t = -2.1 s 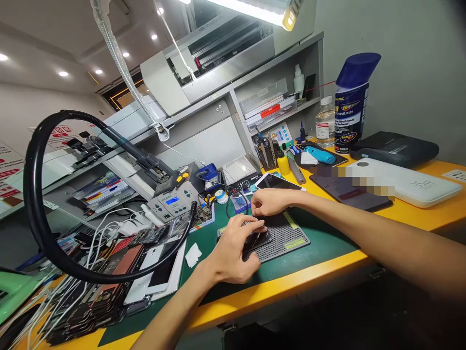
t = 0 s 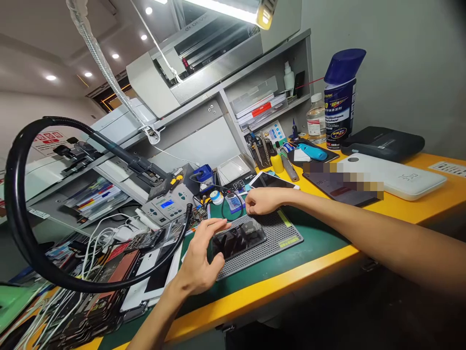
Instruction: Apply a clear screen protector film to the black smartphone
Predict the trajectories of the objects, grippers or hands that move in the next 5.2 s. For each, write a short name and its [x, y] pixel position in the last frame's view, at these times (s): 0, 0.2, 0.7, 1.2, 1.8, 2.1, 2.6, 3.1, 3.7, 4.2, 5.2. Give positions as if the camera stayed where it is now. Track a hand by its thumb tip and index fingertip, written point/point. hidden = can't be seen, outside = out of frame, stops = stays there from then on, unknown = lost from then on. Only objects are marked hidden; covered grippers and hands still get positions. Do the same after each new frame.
small white wipe: [187, 259] [187, 259] [187, 259] [187, 259] [187, 259] [187, 259] [195, 246] [256, 220] [261, 230] [264, 222] [226, 235]
left hand: [220, 256]/[232, 226] [221, 266]/[234, 233] [213, 276]/[224, 242] [215, 282]/[230, 249] [253, 264]/[271, 235] [205, 227]/[211, 217] [199, 242]/[200, 246] [254, 221]/[255, 224] [255, 228]/[258, 232] [256, 222]/[261, 225] [225, 234]/[228, 235]
right hand: [254, 213]/[252, 216] [254, 214]/[253, 217] [253, 213]/[252, 216] [253, 214]/[252, 216] [252, 208]/[252, 210] [246, 184]/[257, 190] [240, 181]/[253, 191] [242, 193]/[254, 200] [245, 196]/[254, 203] [245, 197]/[254, 203] [245, 201]/[254, 206]

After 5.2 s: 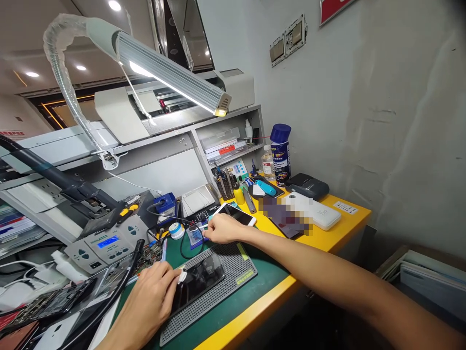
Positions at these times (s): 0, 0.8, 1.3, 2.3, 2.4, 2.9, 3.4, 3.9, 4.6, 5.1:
small white wipe: [182, 276] [189, 269] [164, 285] [175, 305] [184, 299] [217, 277] [216, 279] [230, 263] [218, 255] [218, 254]
left hand: [180, 276]/[185, 276] [186, 269]/[190, 271] [161, 287]/[162, 294] [171, 307]/[172, 316] [180, 301]/[181, 309] [214, 279]/[214, 286] [210, 282]/[211, 290] [224, 262]/[227, 267] [215, 257]/[222, 257] [214, 257]/[222, 256]

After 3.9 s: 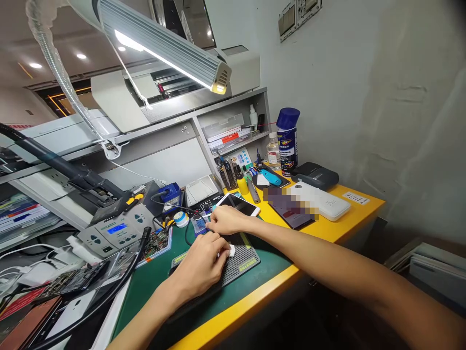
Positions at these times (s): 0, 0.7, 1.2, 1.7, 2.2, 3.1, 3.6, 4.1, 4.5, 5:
small white wipe: [232, 251] [221, 243] [221, 242] [220, 244] [214, 244] [206, 246] [203, 248] [171, 268] [171, 287] [170, 284]
left hand: [227, 250]/[229, 255] [217, 245]/[225, 245] [217, 245]/[224, 244] [215, 246]/[222, 246] [210, 244]/[213, 248] [204, 249]/[206, 251] [200, 251]/[203, 254] [167, 270]/[169, 276] [165, 288]/[165, 297] [165, 287]/[165, 295]

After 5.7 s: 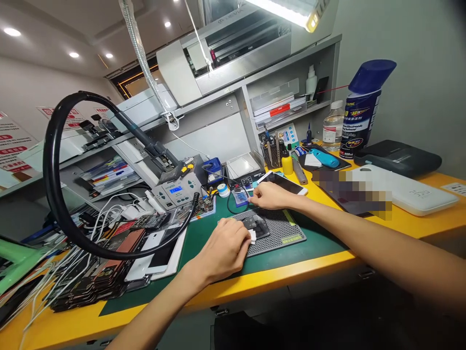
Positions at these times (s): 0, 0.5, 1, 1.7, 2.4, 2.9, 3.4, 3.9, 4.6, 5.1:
small white wipe: [253, 236] [272, 229] [267, 216] [243, 219] [218, 232] [222, 247] [258, 235] [276, 228] [260, 212] [232, 221]
left hand: [249, 239]/[248, 244] [269, 231]/[267, 235] [262, 214]/[264, 219] [241, 219]/[244, 223] [216, 233]/[216, 239] [218, 248]/[219, 255] [254, 236]/[254, 241] [271, 227]/[271, 231] [257, 212]/[257, 218] [229, 221]/[232, 226]

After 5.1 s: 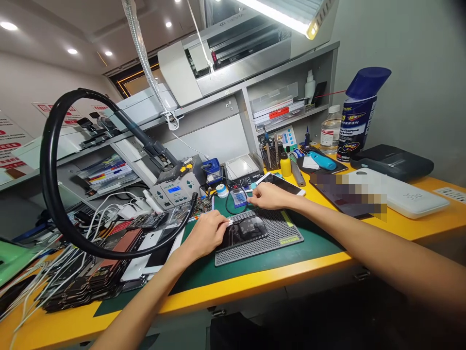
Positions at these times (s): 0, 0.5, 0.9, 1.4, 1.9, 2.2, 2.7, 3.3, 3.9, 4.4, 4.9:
small white wipe: [230, 222] [217, 228] [216, 236] [222, 245] [262, 233] [274, 230] [267, 218] [255, 214] [224, 224] [217, 230] [220, 242]
left hand: [228, 221]/[230, 226] [216, 227]/[218, 232] [214, 237]/[215, 243] [220, 248]/[222, 253] [259, 237]/[259, 240] [270, 232]/[269, 236] [264, 217]/[265, 221] [253, 213]/[252, 218] [221, 224]/[223, 230] [215, 232]/[216, 238] [217, 245]/[219, 251]

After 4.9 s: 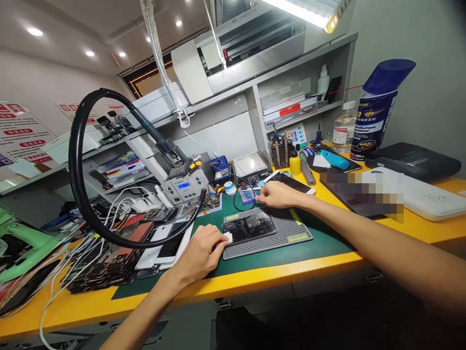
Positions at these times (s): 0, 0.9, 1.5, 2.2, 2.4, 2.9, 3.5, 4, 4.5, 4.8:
black smartphone with clear film: [249, 229] [249, 229] [249, 229] [249, 229] [249, 229] [249, 229] [249, 229] [244, 226] [238, 203] [235, 202]
small white wipe: [228, 237] [278, 228] [238, 217] [212, 216] [212, 218] [215, 220] [205, 222] stops
left hand: [225, 240]/[227, 246] [273, 228]/[274, 234] [240, 212]/[240, 217] [210, 214]/[210, 217] [210, 216]/[208, 220] [220, 230]/[222, 213] [233, 243]/[235, 214] [228, 236]/[228, 205] [204, 196]/[208, 190] [236, 194]/[242, 191]
right hand: [257, 198]/[267, 204] [257, 199]/[266, 205] [257, 200]/[267, 205] [259, 203]/[270, 207] [258, 203]/[270, 208] [258, 202]/[270, 208] [256, 209]/[258, 213] [251, 217]/[254, 217] [241, 202]/[247, 204] [238, 200]/[244, 203]

